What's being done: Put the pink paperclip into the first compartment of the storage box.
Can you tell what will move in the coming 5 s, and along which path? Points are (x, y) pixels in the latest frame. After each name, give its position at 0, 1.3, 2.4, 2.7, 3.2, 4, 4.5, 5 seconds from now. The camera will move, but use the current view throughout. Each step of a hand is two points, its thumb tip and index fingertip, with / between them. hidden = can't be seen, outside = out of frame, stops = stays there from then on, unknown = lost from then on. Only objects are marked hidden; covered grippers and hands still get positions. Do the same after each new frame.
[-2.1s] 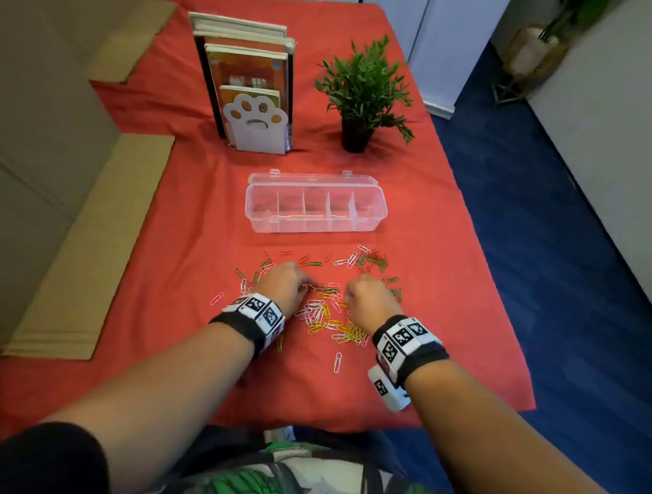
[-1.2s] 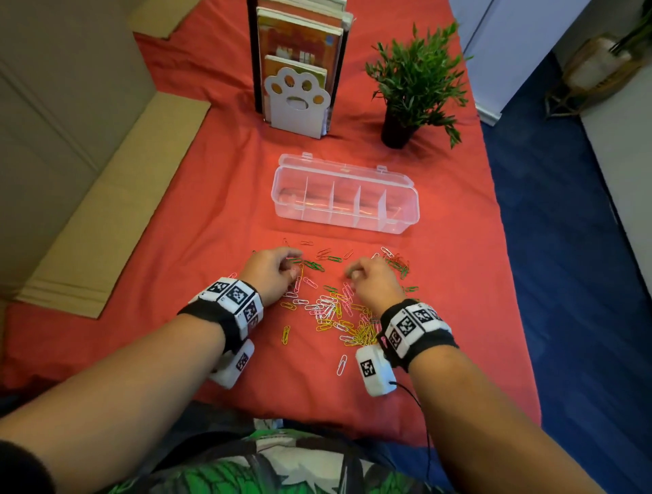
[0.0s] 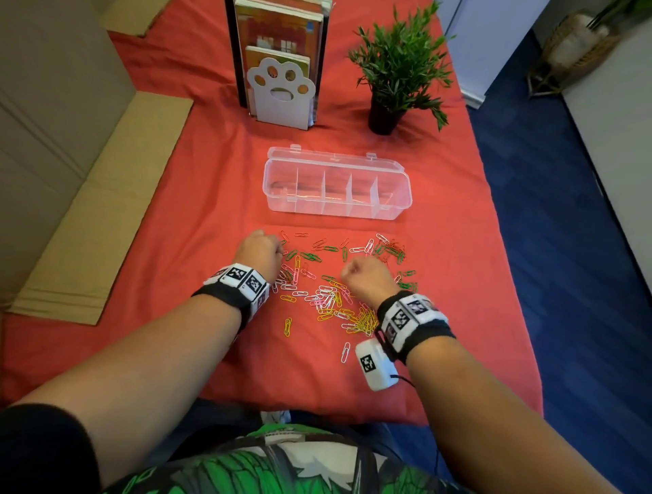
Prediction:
left hand: (277, 253)/(279, 254) (264, 243)/(266, 245) (271, 242)/(275, 251) (263, 237)/(276, 234) (287, 270)/(282, 266) (280, 253)/(283, 266) (297, 258)/(289, 267) (302, 270)/(300, 278)
right hand: (349, 276)/(343, 280) (349, 268)/(354, 269) (348, 261)/(340, 250) (339, 250)/(337, 247) (338, 257)/(330, 256) (320, 277)/(314, 265) (322, 280)/(322, 271) (383, 266)/(377, 257)

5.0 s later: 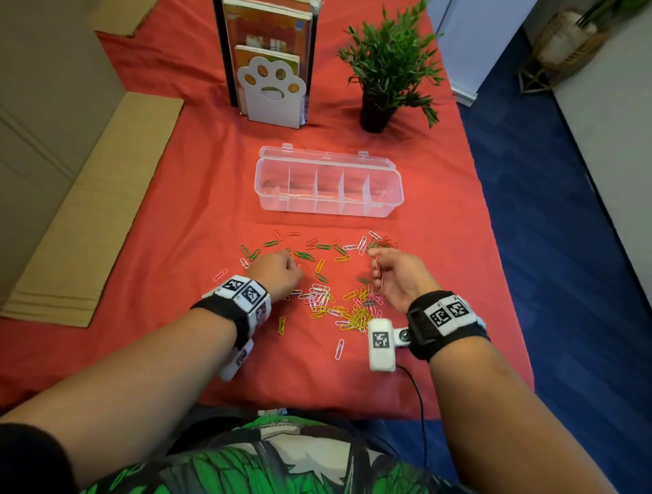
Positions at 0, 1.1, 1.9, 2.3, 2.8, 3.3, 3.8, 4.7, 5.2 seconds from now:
bunch of pink paperclips: hidden hidden hidden hidden hidden hidden hidden (360, 266) (338, 270)
left hand: (295, 268)/(293, 276) (258, 174)/(267, 164) (221, 268)/(228, 264) (300, 273)/(310, 270) (359, 319)/(356, 298) (322, 287)/(327, 281) (349, 323)/(343, 318) (358, 275)/(353, 273) (339, 261)/(349, 261)
right hand: (375, 263)/(369, 254) (329, 183)/(311, 179) (334, 235)/(331, 240) (404, 292)/(404, 295) (379, 303)/(378, 296) (382, 284)/(375, 279) (367, 326)/(377, 309) (391, 291)/(387, 278) (395, 280)/(393, 276)

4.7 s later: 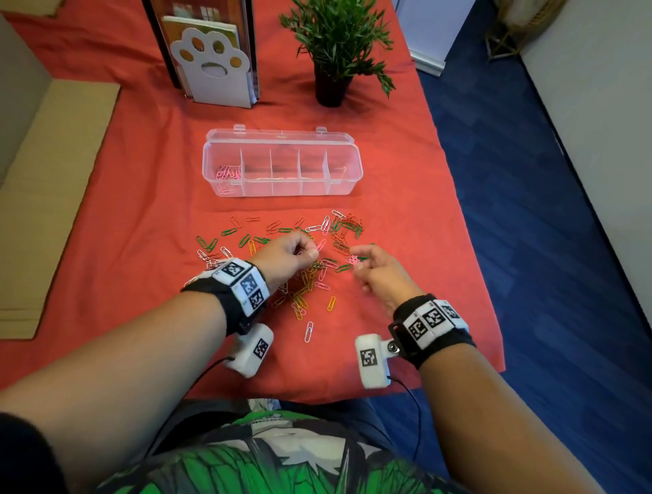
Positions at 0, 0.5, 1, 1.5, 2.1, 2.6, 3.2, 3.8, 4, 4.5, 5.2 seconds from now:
bunch of pink paperclips: (320, 245) (294, 252) hidden hidden hidden hidden hidden hidden hidden hidden hidden
bunch of pink paperclips: (356, 261) (353, 257) (356, 251) (360, 245) (362, 250) hidden hidden hidden hidden hidden hidden
left hand: (319, 255)/(313, 254) (294, 242)/(304, 242) (329, 271)/(316, 267) (316, 253)/(315, 260) (323, 263)/(325, 267) (320, 274)/(320, 276) (331, 263)/(331, 266) (328, 273)/(325, 264) (327, 271)/(320, 267) (344, 251)/(348, 256) (331, 242)/(329, 250)
right hand: (356, 268)/(350, 255) (360, 257)/(356, 253) (355, 260)/(355, 257) (364, 246)/(359, 240) (359, 256)/(354, 235) (375, 254)/(358, 231) (357, 267)/(357, 261) (359, 271)/(356, 265) (361, 265)/(362, 258) (374, 257)/(365, 258) (356, 230)/(351, 236)

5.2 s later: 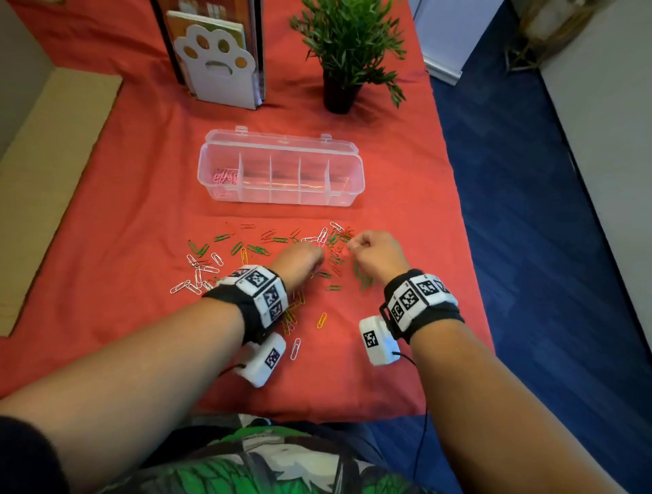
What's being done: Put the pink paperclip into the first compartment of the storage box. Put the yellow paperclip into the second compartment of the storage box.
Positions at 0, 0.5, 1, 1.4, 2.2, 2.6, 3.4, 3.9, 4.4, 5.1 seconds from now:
bunch of pink paperclips: hidden (231, 258) hidden hidden hidden hidden (201, 205) hidden hidden hidden
bunch of pink paperclips: hidden hidden hidden hidden hidden hidden (269, 243) (265, 203) hidden hidden
left hand: (324, 257)/(321, 266) (236, 250)/(249, 238) (241, 237)/(241, 235) (233, 293)/(223, 284) (214, 283)/(204, 283) (203, 239)/(190, 267) (194, 186)/(209, 189) (177, 178)/(173, 166) (172, 273)/(182, 267) (266, 307)/(272, 296)
right hand: (352, 246)/(347, 251) (315, 241)/(325, 227) (295, 235)/(301, 233) (258, 279)/(253, 284) (261, 277)/(254, 266) (246, 265)/(237, 268) (277, 238)/(261, 228) (272, 205)/(257, 194) (236, 183)/(225, 172) (300, 295)/(314, 298)

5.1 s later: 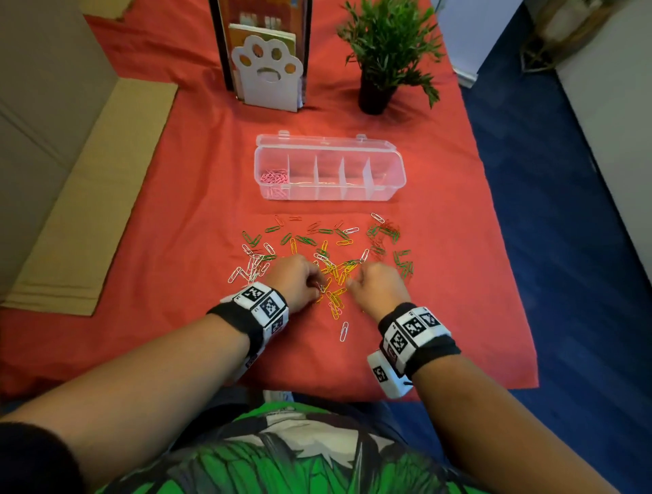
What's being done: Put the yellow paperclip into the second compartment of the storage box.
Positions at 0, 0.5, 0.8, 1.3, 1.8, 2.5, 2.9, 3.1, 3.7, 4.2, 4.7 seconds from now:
left hand: (319, 292)/(323, 282) (311, 289)/(310, 289) (293, 282)/(304, 275) (291, 285)/(284, 297) (295, 286)/(292, 295) (252, 238)/(256, 245) (271, 256)/(265, 257) (289, 272)/(283, 277) (278, 274)/(291, 270) (320, 272)/(310, 262) (301, 258)/(304, 253)
right hand: (349, 281)/(361, 285) (347, 284)/(345, 283) (363, 264)/(351, 261) (350, 271)/(349, 263) (345, 240)/(333, 240) (299, 167)/(281, 162) (313, 188)/(300, 190) (340, 242)/(329, 245) (358, 272)/(347, 265) (338, 262)/(352, 254) (350, 255)/(340, 244)

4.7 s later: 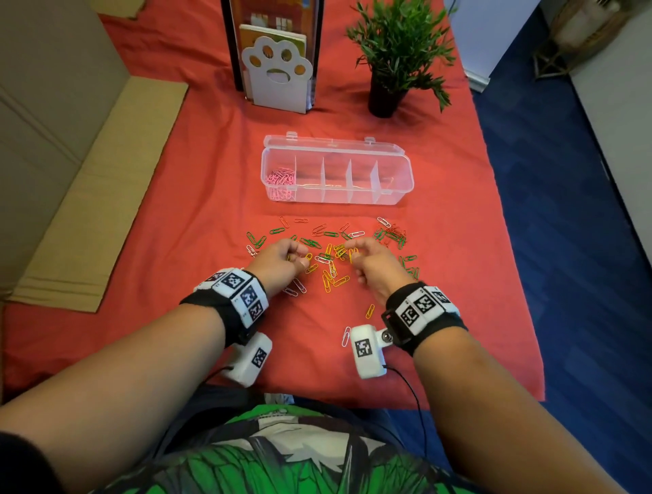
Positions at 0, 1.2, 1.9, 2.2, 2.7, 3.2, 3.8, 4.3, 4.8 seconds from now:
bunch of yellow paperclips: (351, 255) (362, 269) (385, 278) (395, 282) (385, 278) (374, 274) hidden hidden (373, 250)
yellow paperclip: hidden hidden hidden hidden hidden (339, 307) (333, 300) (320, 302) hidden
left hand: (305, 261)/(308, 256) (312, 258)/(320, 260) (316, 261)/(315, 270) (308, 255)/(317, 252) (327, 283)/(324, 280) (307, 255)/(319, 260) (331, 303)/(327, 291) (313, 302)/(308, 302) (316, 303)/(307, 290)
right hand: (355, 259)/(345, 248) (352, 254)/(352, 253) (357, 266)/(355, 256) (376, 266)/(379, 269) (371, 311)/(371, 307) (371, 254)/(370, 271) (352, 271)/(343, 269) (345, 271)/(343, 271) (360, 233)/(359, 234)

